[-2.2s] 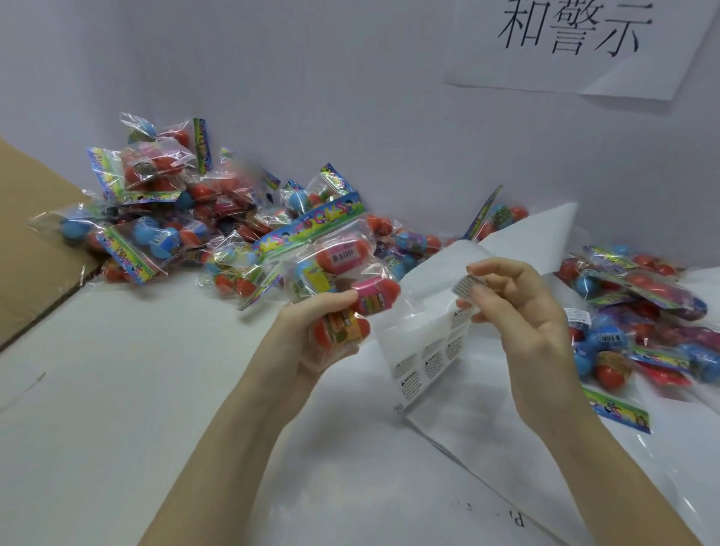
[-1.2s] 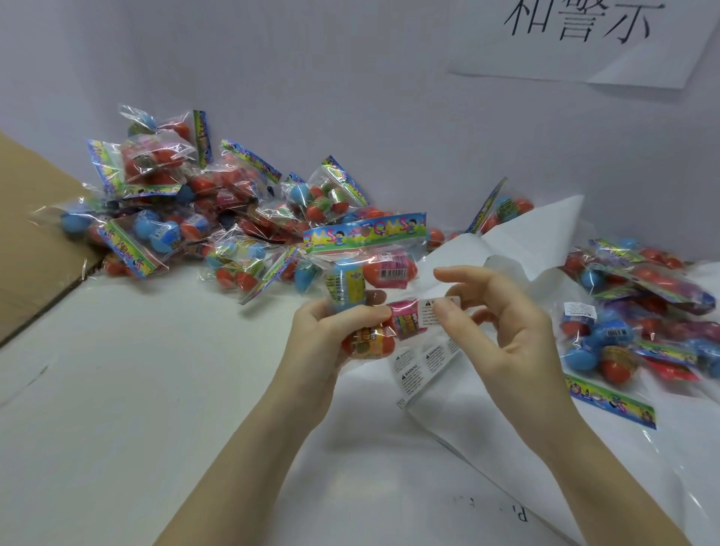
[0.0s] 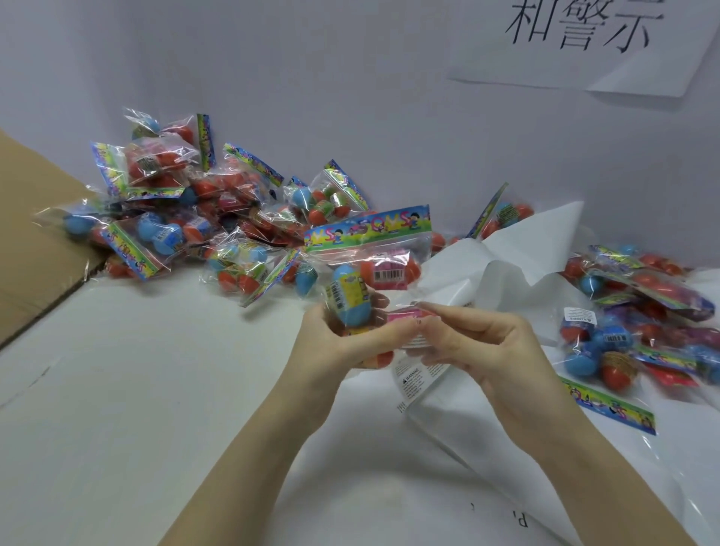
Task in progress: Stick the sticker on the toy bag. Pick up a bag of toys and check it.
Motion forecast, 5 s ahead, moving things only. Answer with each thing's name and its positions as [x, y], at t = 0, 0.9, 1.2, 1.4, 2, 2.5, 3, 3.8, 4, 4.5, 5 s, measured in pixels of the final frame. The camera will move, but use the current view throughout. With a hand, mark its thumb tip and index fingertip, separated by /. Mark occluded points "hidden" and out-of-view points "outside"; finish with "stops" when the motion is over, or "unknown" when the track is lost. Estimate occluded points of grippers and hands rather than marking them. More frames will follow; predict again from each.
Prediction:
toy bag with red, pink and blue eggs: [371, 281] [394, 273] [365, 269] [386, 264] [395, 294] [545, 225] [639, 315] stops
toy bag with two blue and two red eggs: [245, 272] [245, 272] [245, 272] [245, 272] [245, 272] [245, 272] [245, 272] [272, 224] [414, 293] [445, 299] [401, 295]
left hand: [422, 336]/[402, 307] [409, 303]/[428, 296] [396, 306]/[399, 288] [415, 309]/[410, 300] [411, 325]/[418, 320] [358, 264]/[395, 279] [275, 295]/[245, 264] [230, 226]/[238, 205] [379, 232]/[404, 222] [448, 312]/[463, 330] [417, 325]/[421, 299]
right hand: [432, 329]/[403, 302] [418, 315]/[431, 288] [421, 316]/[446, 263] [403, 341]/[403, 315] [403, 320]/[402, 311] [560, 246]/[526, 237] [476, 284]/[488, 311] [486, 280]/[479, 297] [466, 324]/[458, 250] [449, 326]/[465, 251] [395, 398]/[399, 309]

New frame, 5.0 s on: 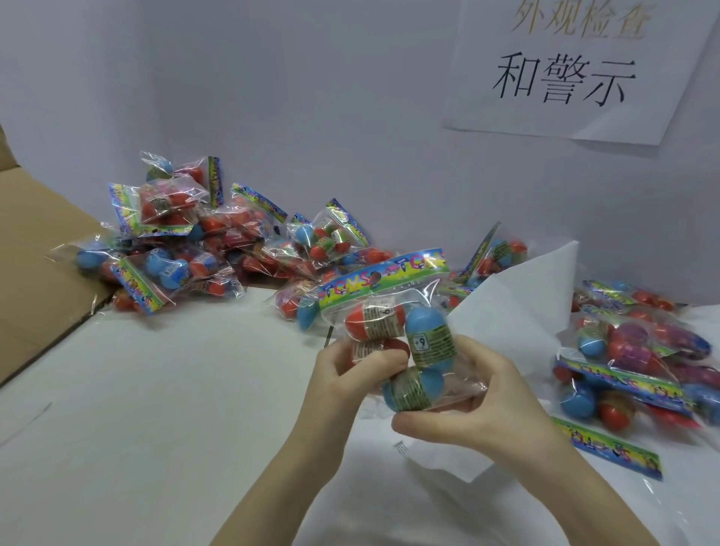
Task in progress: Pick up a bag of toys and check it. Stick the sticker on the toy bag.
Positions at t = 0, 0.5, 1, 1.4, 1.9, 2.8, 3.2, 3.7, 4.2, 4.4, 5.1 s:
toy bag with two blue and two red eggs: [396, 338] [398, 331] [390, 333] [405, 329] [412, 344] [406, 362] [463, 309] [367, 317] [382, 326] [383, 326] [377, 304]
left hand: [411, 367]/[415, 340] [419, 355]/[420, 327] [414, 363]/[416, 345] [412, 342]/[420, 340] [414, 341]/[438, 344] [400, 340]/[412, 341] [423, 326]/[394, 314] [394, 335]/[405, 312] [414, 344]/[401, 317] [421, 347]/[398, 316] [389, 321]/[403, 308]
right hand: [391, 440]/[395, 349] [397, 425]/[432, 328] [380, 430]/[410, 334] [387, 401]/[397, 380] [418, 387]/[402, 353] [401, 414]/[402, 342] [460, 332]/[471, 294] [439, 336]/[447, 291] [454, 339]/[447, 326] [451, 341]/[450, 332] [408, 373]/[399, 336]

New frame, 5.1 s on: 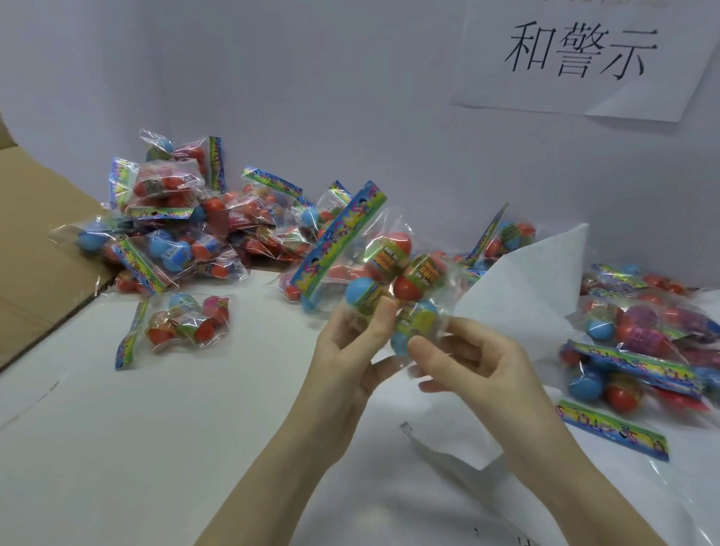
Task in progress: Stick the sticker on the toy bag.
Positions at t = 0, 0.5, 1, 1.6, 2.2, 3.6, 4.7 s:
toy bag with two blue and two red eggs: [385, 281] [411, 279] [423, 307] [431, 349] [412, 343] [402, 347] [422, 380]
left hand: [397, 300]/[411, 288] [400, 309]/[400, 297] [386, 331]/[406, 300] [471, 367]/[455, 332] [470, 351]/[434, 314] [438, 347]/[425, 326] [405, 307]/[450, 340]
right hand: [416, 352]/[406, 316] [434, 336]/[450, 306] [518, 295]/[516, 263] [487, 305]/[485, 288] [450, 312]/[453, 313] [451, 317]/[473, 298] [470, 326]/[452, 315]

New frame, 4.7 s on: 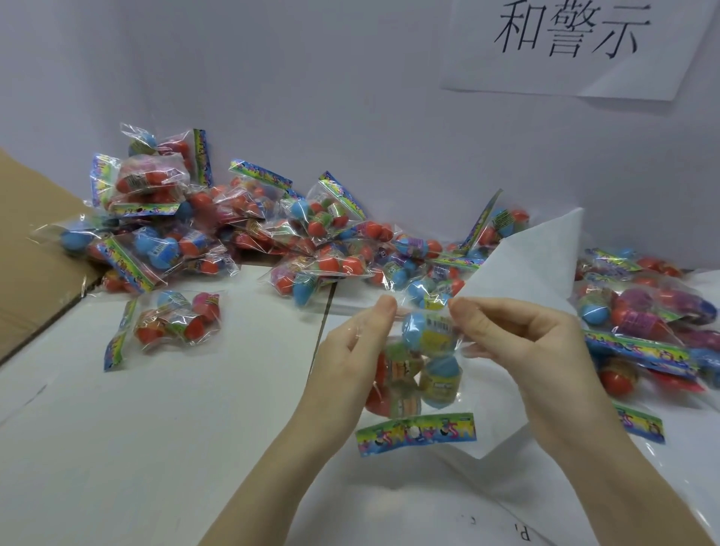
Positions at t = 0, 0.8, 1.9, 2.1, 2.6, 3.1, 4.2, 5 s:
toy bag with two blue and two red eggs: [414, 371] [415, 375] [348, 299] [350, 293] [386, 321] [356, 318] [351, 321] [351, 323]
white sticker backing sheet: [489, 371] [489, 371] [489, 371] [489, 371] [486, 308] [456, 321] [447, 332] [446, 332]
left hand: [395, 298]/[442, 329] [375, 293]/[413, 297] [362, 303]/[362, 273] [384, 319]/[385, 279] [398, 339]/[420, 313] [364, 306]/[392, 304] [358, 309]/[365, 303] [358, 311]/[366, 301]
right hand: [461, 315]/[443, 305] [453, 342]/[426, 326] [505, 299]/[556, 250] [516, 446]/[519, 288] [455, 326]/[486, 278] [410, 341]/[413, 312] [445, 325]/[453, 293] [441, 324]/[452, 309]

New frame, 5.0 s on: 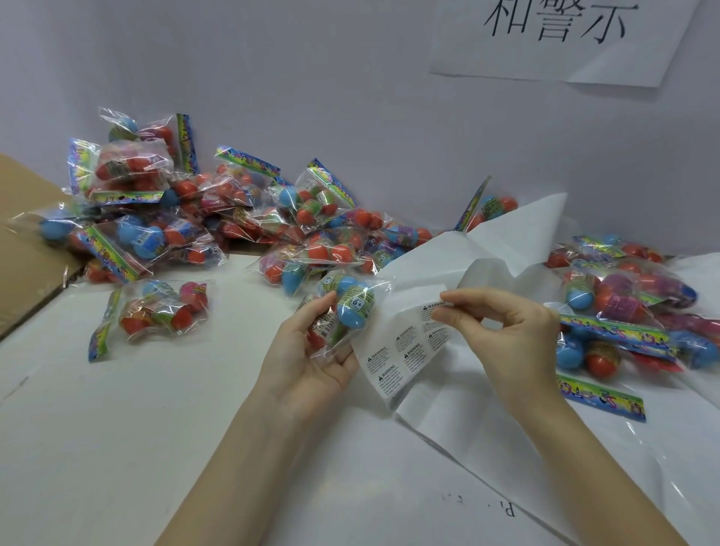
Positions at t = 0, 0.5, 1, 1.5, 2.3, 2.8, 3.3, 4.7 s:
toy bag with two blue and two red eggs: [340, 310] [339, 309] [338, 309] [338, 310] [334, 310] [292, 285] [354, 298] [351, 290]
white sticker backing sheet: [433, 315] [432, 315] [431, 314] [431, 313] [431, 314] [451, 287] stops
small white warning sticker: [432, 313] [432, 313] [429, 310] [429, 313] [425, 313] [426, 321] [433, 311] [404, 330]
left hand: [346, 297]/[356, 288] [347, 296]/[353, 290] [343, 298]/[354, 290] [347, 298]/[354, 295] [344, 296]/[351, 290] [315, 282]/[311, 274] [381, 315]/[378, 305] [398, 335]/[400, 303]
right hand: [429, 310]/[440, 294] [437, 309]/[441, 279] [443, 305]/[442, 287] [440, 306]/[440, 292] [435, 309]/[434, 300] [418, 333]/[427, 329] [432, 314]/[439, 298] [414, 328]/[387, 312]

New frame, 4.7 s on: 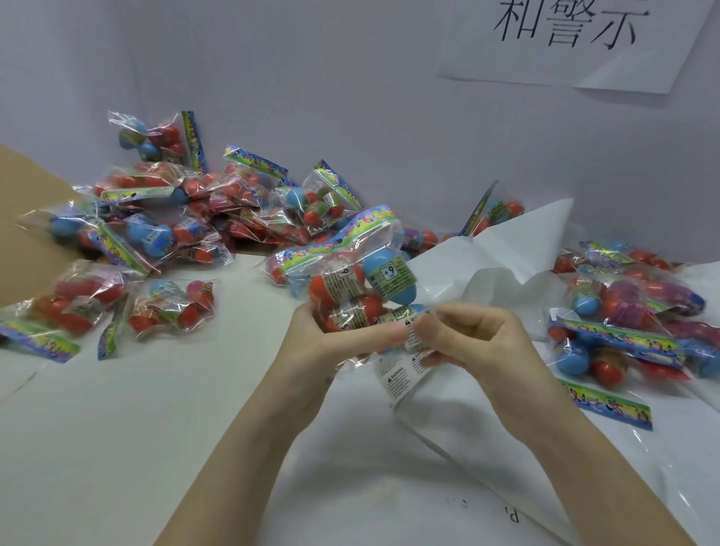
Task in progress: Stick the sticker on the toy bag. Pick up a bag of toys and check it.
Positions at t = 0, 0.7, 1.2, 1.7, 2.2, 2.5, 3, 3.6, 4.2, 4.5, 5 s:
toy bag with two blue and two red eggs: [362, 293] [367, 297] [612, 254] stops
toy bag with one blue and three reddish eggs: [163, 310] [163, 310] [163, 310] [199, 306] [389, 291] [472, 264] [369, 280] [444, 307] [449, 287] [421, 263] [429, 256]
left hand: [406, 338]/[408, 307] [411, 347]/[403, 321] [252, 261]/[266, 272] [217, 311]/[202, 300] [362, 295]/[365, 283] [426, 339]/[399, 327] [407, 306]/[396, 285] [447, 335]/[434, 318] [398, 300]/[421, 307] [375, 282]/[408, 297] [388, 289]/[407, 285]
right hand: [422, 331]/[395, 315] [423, 325]/[385, 322] [496, 269]/[513, 227] [457, 304]/[452, 275] [429, 319]/[394, 295] [439, 315]/[460, 285] [423, 336]/[424, 260] [438, 342]/[438, 346] [433, 312]/[421, 295] [463, 299]/[431, 276] [473, 281]/[442, 270]

